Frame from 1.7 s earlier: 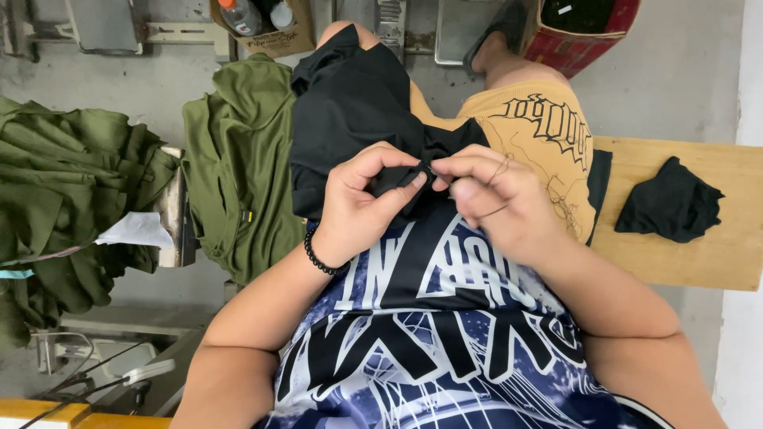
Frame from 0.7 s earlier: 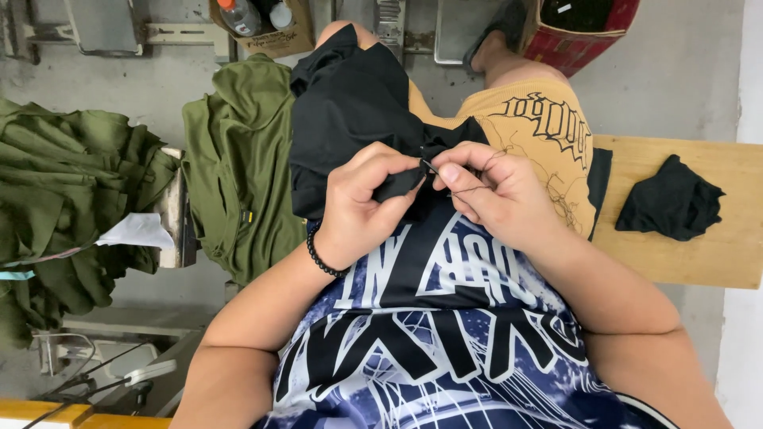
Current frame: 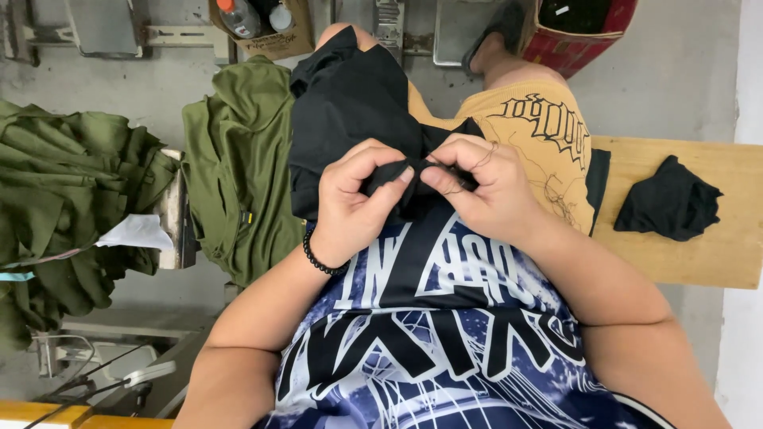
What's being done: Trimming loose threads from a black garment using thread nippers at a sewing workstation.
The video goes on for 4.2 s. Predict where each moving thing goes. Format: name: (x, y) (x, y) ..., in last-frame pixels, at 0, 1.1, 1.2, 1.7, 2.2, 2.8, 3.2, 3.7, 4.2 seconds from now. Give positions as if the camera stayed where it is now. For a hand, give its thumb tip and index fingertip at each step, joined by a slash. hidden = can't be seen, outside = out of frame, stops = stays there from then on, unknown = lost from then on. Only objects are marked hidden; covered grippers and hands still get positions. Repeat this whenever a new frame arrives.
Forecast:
left hand: (406, 168)/(410, 166) (401, 153)/(411, 148) (405, 154)/(415, 148) (408, 159)/(416, 154) (411, 161)/(418, 157) (419, 176)/(418, 165) (410, 165)/(417, 157) (419, 174)/(420, 164) (421, 174)/(422, 161)
right hand: (424, 168)/(427, 173) (448, 183)/(437, 165) (446, 178)/(432, 156) (442, 179)/(431, 159) (442, 177)/(429, 160) (443, 179)/(432, 168) (450, 167)/(433, 172) (439, 170)/(430, 167) (440, 167)/(434, 163)

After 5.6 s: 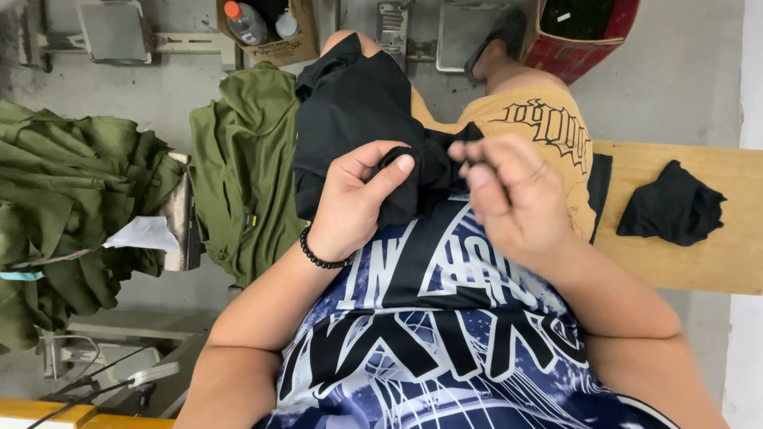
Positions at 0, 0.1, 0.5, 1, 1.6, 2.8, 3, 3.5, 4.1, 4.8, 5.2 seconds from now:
black thread nippers: (470, 167) (465, 190) (461, 187) (448, 179) (446, 176) (459, 173) (467, 153) (465, 189) (464, 186) (456, 178) (475, 171)
left hand: (403, 158)/(409, 150) (403, 158)/(410, 152) (408, 162)/(415, 158) (412, 168)/(418, 168) (414, 164)/(423, 160) (407, 163)/(417, 159) (411, 163)/(420, 158) (404, 160)/(411, 152) (415, 169)/(422, 166) (428, 187)/(430, 172) (398, 165)/(407, 159)
right hand: (480, 166)/(465, 148) (449, 183)/(437, 163) (449, 184)/(437, 163) (462, 172)/(436, 172) (453, 169)/(435, 171) (429, 170)/(432, 169) (445, 154)/(440, 161) (452, 184)/(439, 163) (450, 180)/(438, 165) (449, 179)/(440, 177) (446, 166)/(446, 177)

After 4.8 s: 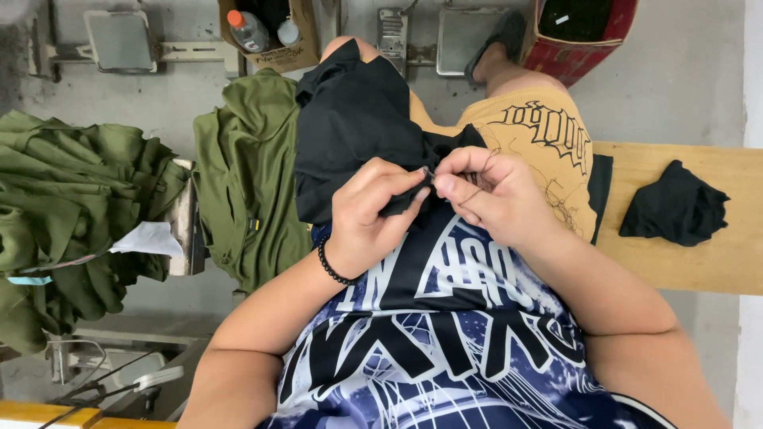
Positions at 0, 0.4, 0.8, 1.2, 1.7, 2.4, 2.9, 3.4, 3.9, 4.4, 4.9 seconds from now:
black thread nippers: (453, 180) (471, 173) (468, 164) (470, 145) (459, 199) (456, 197) (440, 183) (453, 183) (487, 154) (666, 76) (597, 108)
left hand: (425, 189)/(426, 175) (395, 168)/(404, 162) (419, 179)/(420, 167) (414, 174)/(423, 171) (413, 181)/(416, 184) (417, 186)/(417, 187) (419, 189)/(417, 183) (408, 178)/(415, 174) (421, 182)/(412, 184) (377, 157)/(340, 180) (353, 147)/(319, 168)
right hand: (447, 181)/(437, 179) (442, 168)/(443, 179) (440, 164)/(439, 175) (447, 147)/(436, 122) (448, 199)/(433, 177) (442, 192)/(426, 175) (448, 189)/(434, 182) (422, 189)/(420, 179) (457, 159)/(450, 155) (645, 67)/(643, 74) (753, 19)/(723, 9)

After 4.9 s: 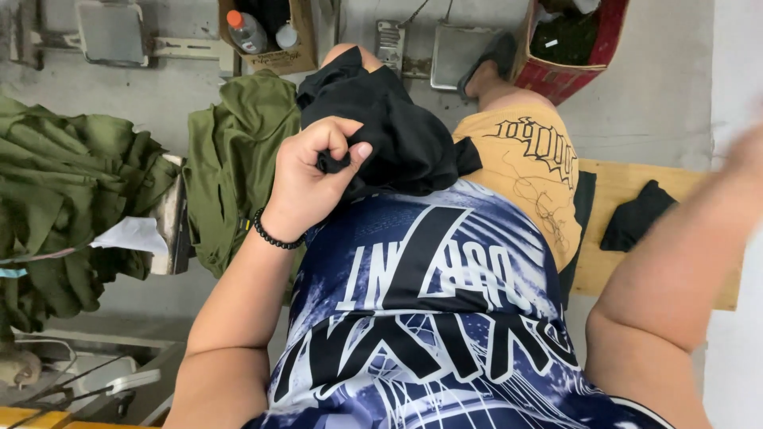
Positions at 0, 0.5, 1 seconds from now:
black garment: (384, 129) (385, 145) (373, 126)
black thread nippers: (594, 125) (545, 145) (468, 179)
left hand: (362, 147)/(328, 164) (377, 177)/(341, 188) (391, 153)/(356, 172)
right hand: (732, 55)/(708, 44) (513, 156)/(513, 163) (416, 209)/(435, 154)

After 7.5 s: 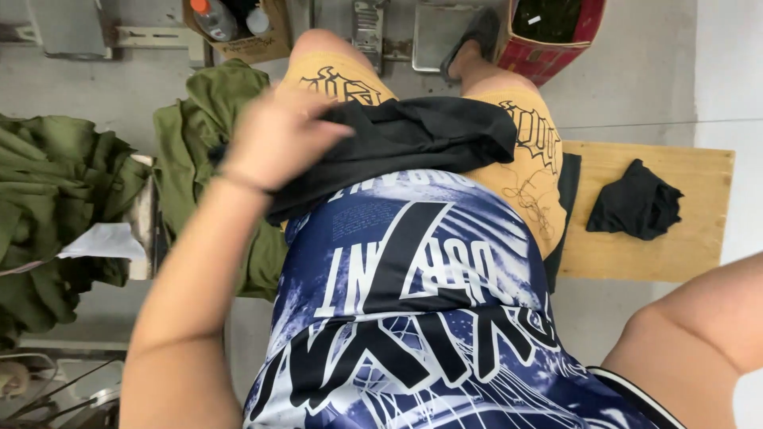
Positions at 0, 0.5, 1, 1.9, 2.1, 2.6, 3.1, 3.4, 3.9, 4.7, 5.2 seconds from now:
black garment: (381, 143) (330, 122) (234, 160) (254, 145) (243, 140) (189, 148) (272, 159) (279, 147) (278, 135) (263, 159) (272, 158)
black thread nippers: hidden hidden hidden (393, 45) (382, 41) (487, 30) (571, 41) (549, 38) (369, 136) (377, 140) (418, 118)
left hand: (335, 129)/(332, 101) (320, 77)/(297, 57) (135, 125)/(130, 118) (236, 167)/(219, 158) (219, 152)/(186, 149) (70, 154)/(68, 136) (185, 204)/(184, 170) (396, 162)/(371, 136) (341, 165)/(347, 156) (314, 139)/(324, 148) (362, 177)/(339, 155)

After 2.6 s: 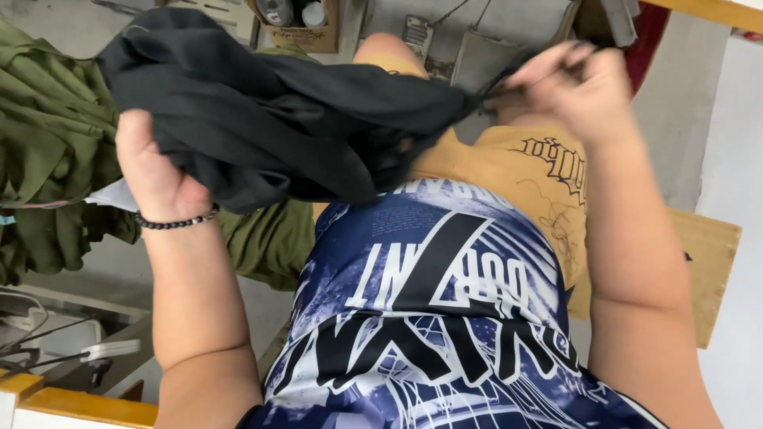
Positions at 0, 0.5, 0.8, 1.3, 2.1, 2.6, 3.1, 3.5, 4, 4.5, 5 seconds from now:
black garment: (274, 113) (338, 142) (354, 131) (356, 120) (337, 139) (346, 140) (336, 146) (355, 147) stops
black thread nippers: (575, 62) (651, 87) (648, 78) (444, 137) (454, 142) (495, 130) (488, 156) (489, 151) (484, 152) (473, 184) (472, 184)
left hand: (162, 96)/(165, 78) (250, 167)/(255, 134) (463, 167)/(441, 138) (415, 159)/(423, 151) (399, 128)/(404, 139) (434, 173)/(419, 148) (415, 173)/(411, 164) (421, 192)/(431, 162) (421, 179)/(432, 176) (429, 171)/(434, 161) (432, 174)/(437, 162)
right hand: (535, 77)/(523, 79) (625, 75)/(616, 87) (628, 67)/(608, 84) (420, 164)/(409, 134) (420, 162)/(421, 151) (467, 143)/(469, 130) (450, 170)/(453, 155) (458, 146)/(448, 147) (444, 167)/(449, 145) (461, 177)/(452, 174) (459, 179)/(451, 171)

